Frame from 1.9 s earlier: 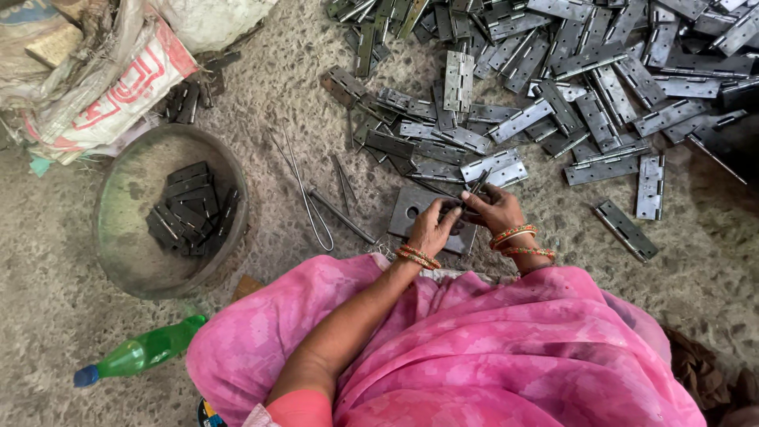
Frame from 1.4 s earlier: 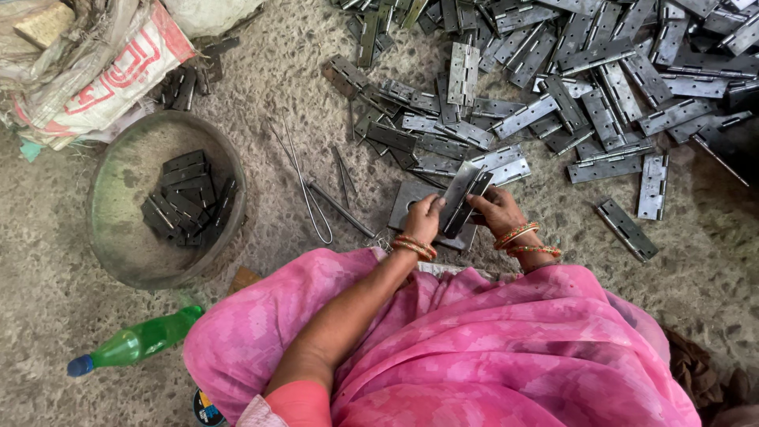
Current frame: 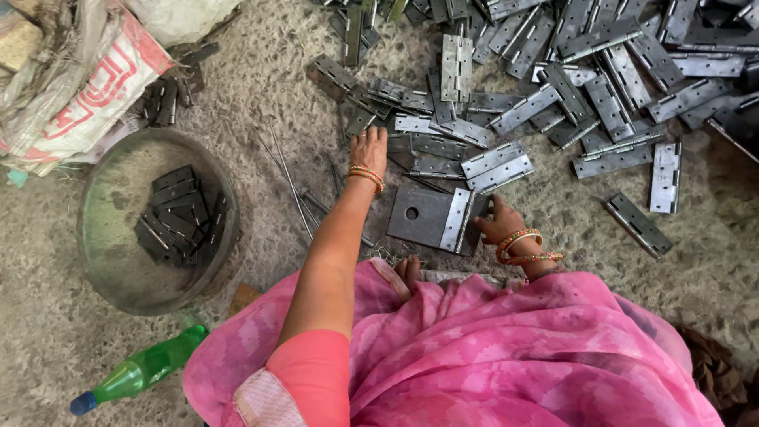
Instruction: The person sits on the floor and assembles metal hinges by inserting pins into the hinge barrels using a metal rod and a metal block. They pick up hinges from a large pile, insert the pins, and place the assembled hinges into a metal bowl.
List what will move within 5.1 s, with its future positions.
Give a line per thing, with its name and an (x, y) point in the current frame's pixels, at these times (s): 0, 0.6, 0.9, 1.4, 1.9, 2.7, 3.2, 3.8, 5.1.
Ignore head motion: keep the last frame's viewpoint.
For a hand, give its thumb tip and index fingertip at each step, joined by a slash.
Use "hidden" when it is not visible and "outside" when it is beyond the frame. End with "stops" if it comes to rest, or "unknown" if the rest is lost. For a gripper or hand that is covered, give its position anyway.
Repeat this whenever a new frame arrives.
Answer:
steel butt hinge: (393, 142) (398, 166) (388, 133) (408, 201) (457, 200) (466, 204) (462, 206) (459, 212) (459, 229)
steel butt hinge: hidden (387, 145) (387, 145) (387, 145) (387, 145) (387, 145) (387, 145) (387, 145) (386, 176)
left hand: (378, 147)/(379, 132) (394, 170)/(381, 156) (391, 164)/(376, 149) (390, 204)/(391, 190) (441, 217)/(430, 205) (442, 201)/(441, 196) (454, 216)/(460, 206) (457, 238)/(447, 219) (398, 162)/(395, 158)
right hand: (474, 219)/(492, 193) (470, 212)/(480, 186) (473, 199)/(482, 178) (478, 192)/(483, 174) (455, 202)/(458, 199) (471, 199)/(467, 193) (472, 190)/(465, 186) (476, 201)/(485, 191) (483, 195)/(489, 180)

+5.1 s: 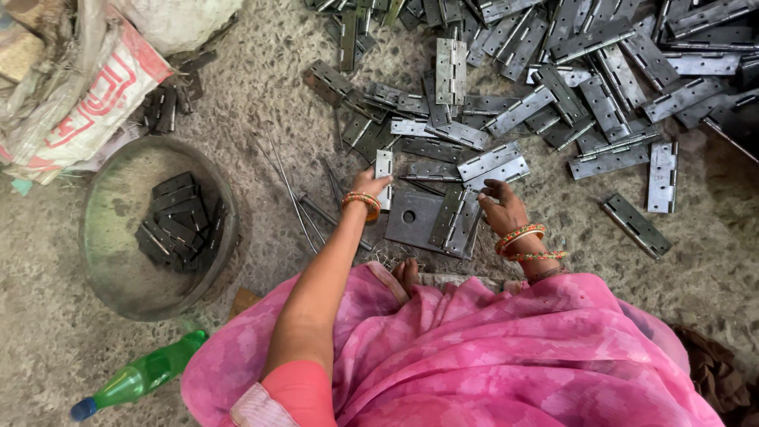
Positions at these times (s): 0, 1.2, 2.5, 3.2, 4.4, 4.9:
steel butt hinge: (383, 179) (417, 196) (457, 200) (442, 204) (399, 192) (394, 180)
left hand: (396, 165)/(393, 161) (420, 217)/(412, 201) (438, 204)/(436, 202) (428, 204)/(428, 201) (390, 189)/(380, 193) (383, 185)/(381, 183)
right hand: (481, 197)/(487, 182) (461, 199)/(467, 187) (465, 199)/(460, 199) (467, 184)/(462, 191) (479, 185)/(473, 185) (483, 186)/(485, 182)

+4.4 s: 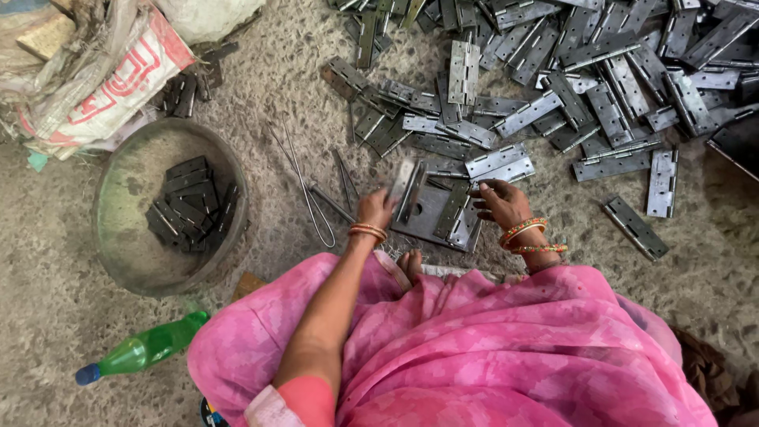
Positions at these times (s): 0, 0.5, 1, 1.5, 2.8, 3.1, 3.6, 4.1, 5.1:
steel butt hinge: (407, 187) (403, 176) (405, 196) (425, 189) (448, 210) (448, 210) (448, 210) (448, 210) hidden
steel butt hinge: (445, 168) (445, 168) (445, 168) (445, 168) (451, 170) (442, 164) (386, 95) (410, 191) (434, 193)
left hand: (398, 185)/(388, 189) (391, 181)/(389, 179) (398, 196)/(388, 197) (422, 211)/(415, 203) (431, 180)/(434, 162) (418, 168)/(421, 161) (386, 145)/(379, 137) (397, 196)/(394, 189) (427, 206)/(419, 196)
right hand: (485, 185)/(479, 186) (488, 187)/(491, 184) (490, 190)/(494, 187) (487, 191)/(488, 192) (487, 191)/(493, 192) (491, 191)/(494, 195) (497, 183)/(499, 184) (494, 177)/(497, 177) (467, 172)/(466, 171)

